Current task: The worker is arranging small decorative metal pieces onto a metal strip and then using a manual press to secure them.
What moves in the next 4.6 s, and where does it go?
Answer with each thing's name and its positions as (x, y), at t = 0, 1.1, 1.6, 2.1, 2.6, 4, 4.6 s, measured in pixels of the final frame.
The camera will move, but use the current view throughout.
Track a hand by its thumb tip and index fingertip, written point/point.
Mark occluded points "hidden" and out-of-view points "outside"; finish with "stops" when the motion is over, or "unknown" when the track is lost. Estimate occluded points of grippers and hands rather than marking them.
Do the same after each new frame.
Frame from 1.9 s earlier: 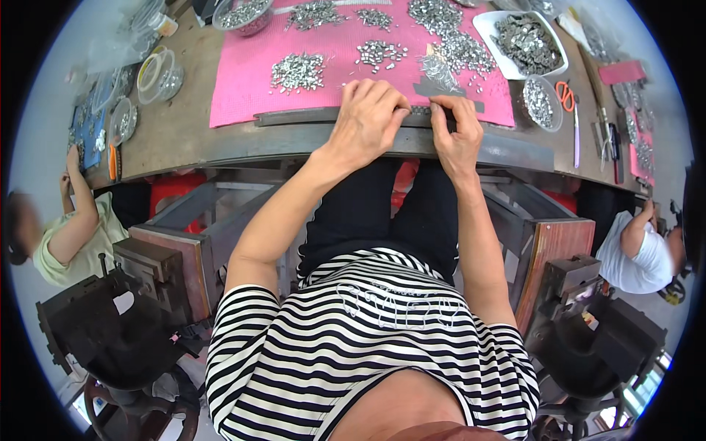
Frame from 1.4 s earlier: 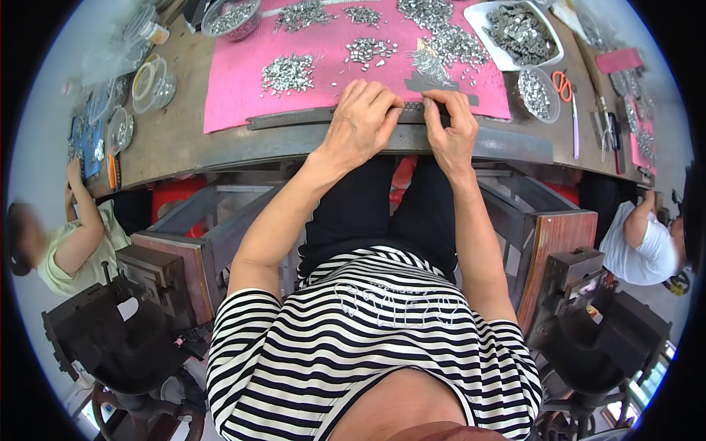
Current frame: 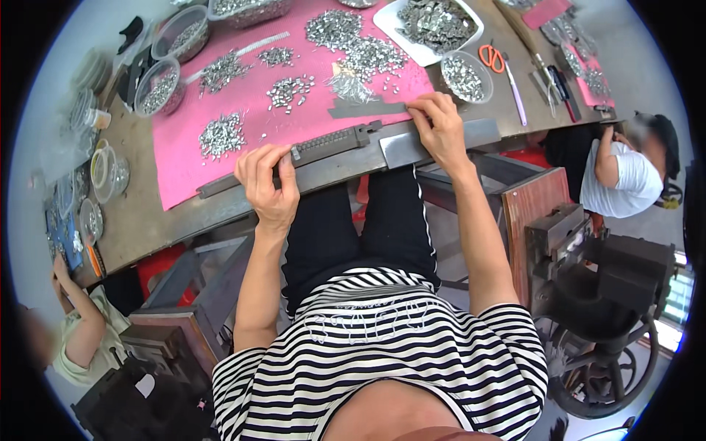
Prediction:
left hand: (286, 155)/(285, 147) (371, 228)/(376, 224) (369, 248)/(367, 240) (371, 239)/(376, 230) (372, 239)/(377, 231) (167, 180)/(151, 177) (155, 175)/(145, 175)
right hand: (411, 111)/(411, 106) (428, 99)/(433, 95) (461, 96)/(467, 95) (457, 92)/(468, 96) (456, 93)/(469, 97) (435, 99)/(437, 99) (426, 89)/(429, 87)

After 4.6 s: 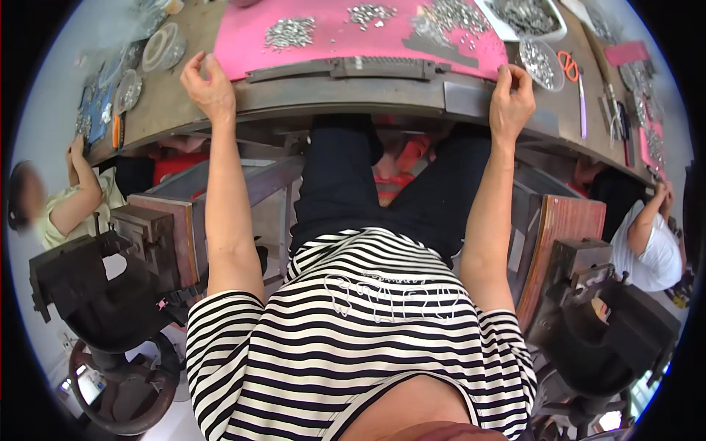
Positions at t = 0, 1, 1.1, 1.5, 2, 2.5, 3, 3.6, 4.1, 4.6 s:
left hand: (212, 56)/(203, 54) (233, 59)/(226, 51) (233, 58)/(226, 51) (233, 61)/(227, 53) (235, 59)/(229, 51) (234, 62)/(230, 53) (233, 64)/(229, 56) (238, 64)/(234, 56) (239, 63)/(236, 54) (231, 63)/(229, 55)
right hand: (503, 66)/(507, 67) (510, 71)/(512, 76) (510, 71)/(512, 75) (507, 74)/(509, 77) (507, 73)/(510, 76) (508, 74)/(511, 78) (506, 76)/(510, 79) stops

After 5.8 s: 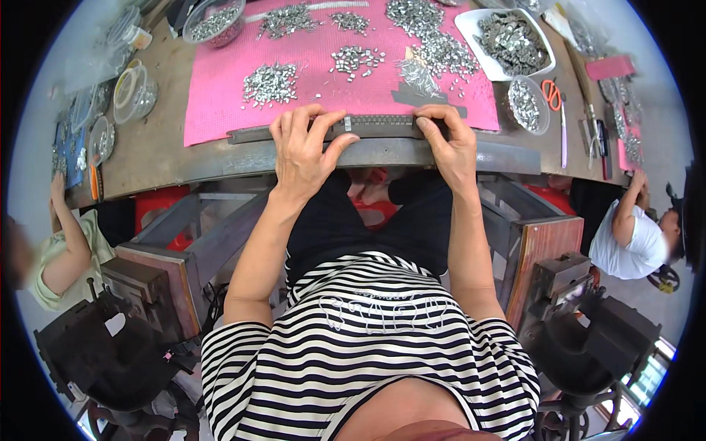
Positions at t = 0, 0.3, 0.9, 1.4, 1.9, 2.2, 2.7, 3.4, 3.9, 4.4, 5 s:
small silver metal piece: hidden hidden hidden hidden hidden (367, 90) (355, 90) (363, 118) hidden hidden hidden
small silver metal piece: hidden hidden hidden hidden hidden hidden hidden (344, 90) (354, 101) (355, 114) hidden
left hand: (353, 139)/(339, 113) (354, 131)/(339, 94) (370, 110)/(353, 71) (340, 108)/(343, 90) (351, 94)/(345, 88) (345, 92)/(339, 88) (344, 94)/(335, 91) (337, 94)/(334, 93) (348, 106)/(344, 100) (353, 124)/(350, 115) (373, 118)/(359, 96)
right hand: (414, 123)/(419, 118) (416, 123)/(420, 119) (416, 94)/(410, 83) (399, 99)/(388, 88) (379, 86)/(380, 78) (370, 92)/(376, 86) (361, 90)/(365, 85) (370, 121)/(371, 113) (366, 82)/(367, 74) (380, 91)/(381, 86) (382, 91)/(379, 83)

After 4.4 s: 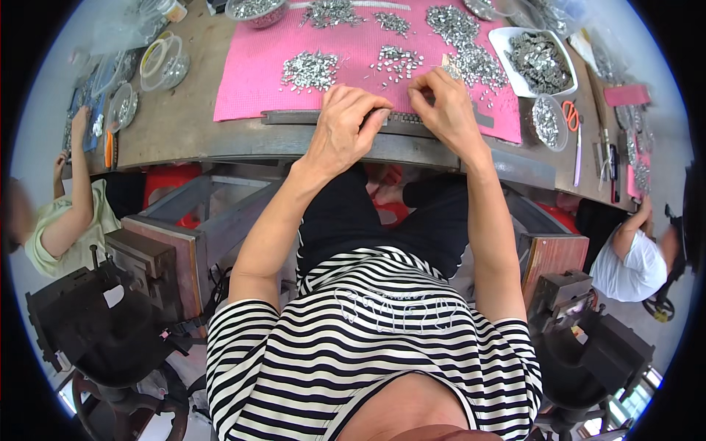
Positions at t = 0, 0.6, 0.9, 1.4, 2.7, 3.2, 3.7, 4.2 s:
small silver metal piece: hidden hidden hidden (419, 83) (416, 114) hidden hidden hidden
left hand: (388, 119)/(385, 110) (406, 117)/(396, 93) (383, 85)/(377, 73) (383, 82)/(376, 76) (376, 88)/(376, 84) (388, 78)/(385, 72) (363, 87)/(358, 86) (338, 98)/(332, 92)
right hand: (415, 92)/(417, 87) (417, 91)/(415, 84) (414, 93)/(408, 78) (425, 87)/(423, 81) (422, 115)/(424, 113) (427, 83)/(421, 74) (422, 86)/(421, 80) (425, 95)/(428, 87)

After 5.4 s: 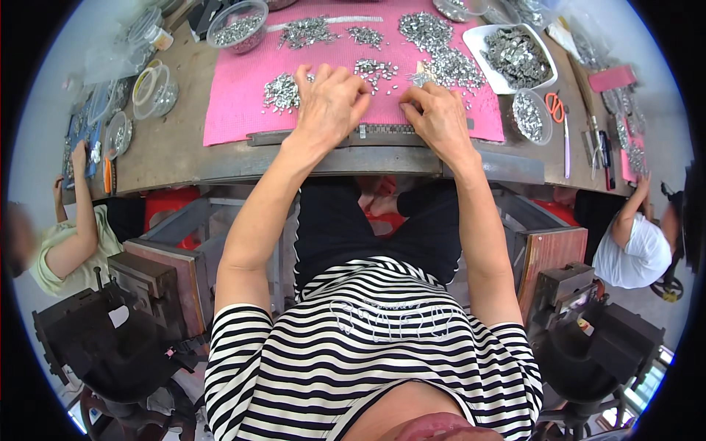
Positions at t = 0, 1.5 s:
left hand: (367, 98)/(362, 94) (189, 377)/(231, 337)

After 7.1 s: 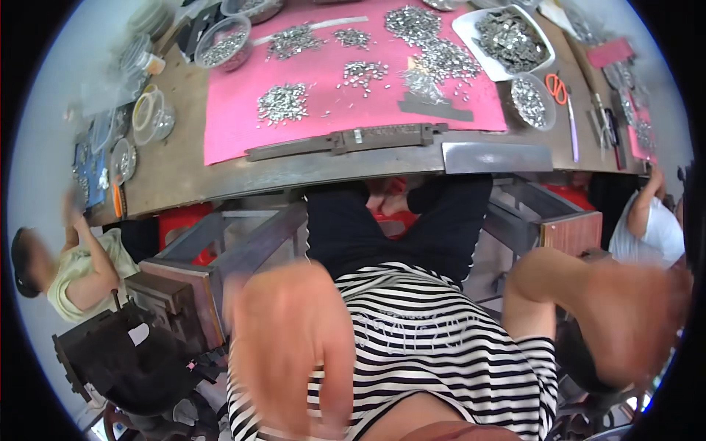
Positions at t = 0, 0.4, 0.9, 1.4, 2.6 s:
left hand: (333, 400)/(325, 396) (332, 134)/(328, 115) (352, 98)/(345, 93) (348, 102)/(344, 98) (264, 171)/(248, 153)

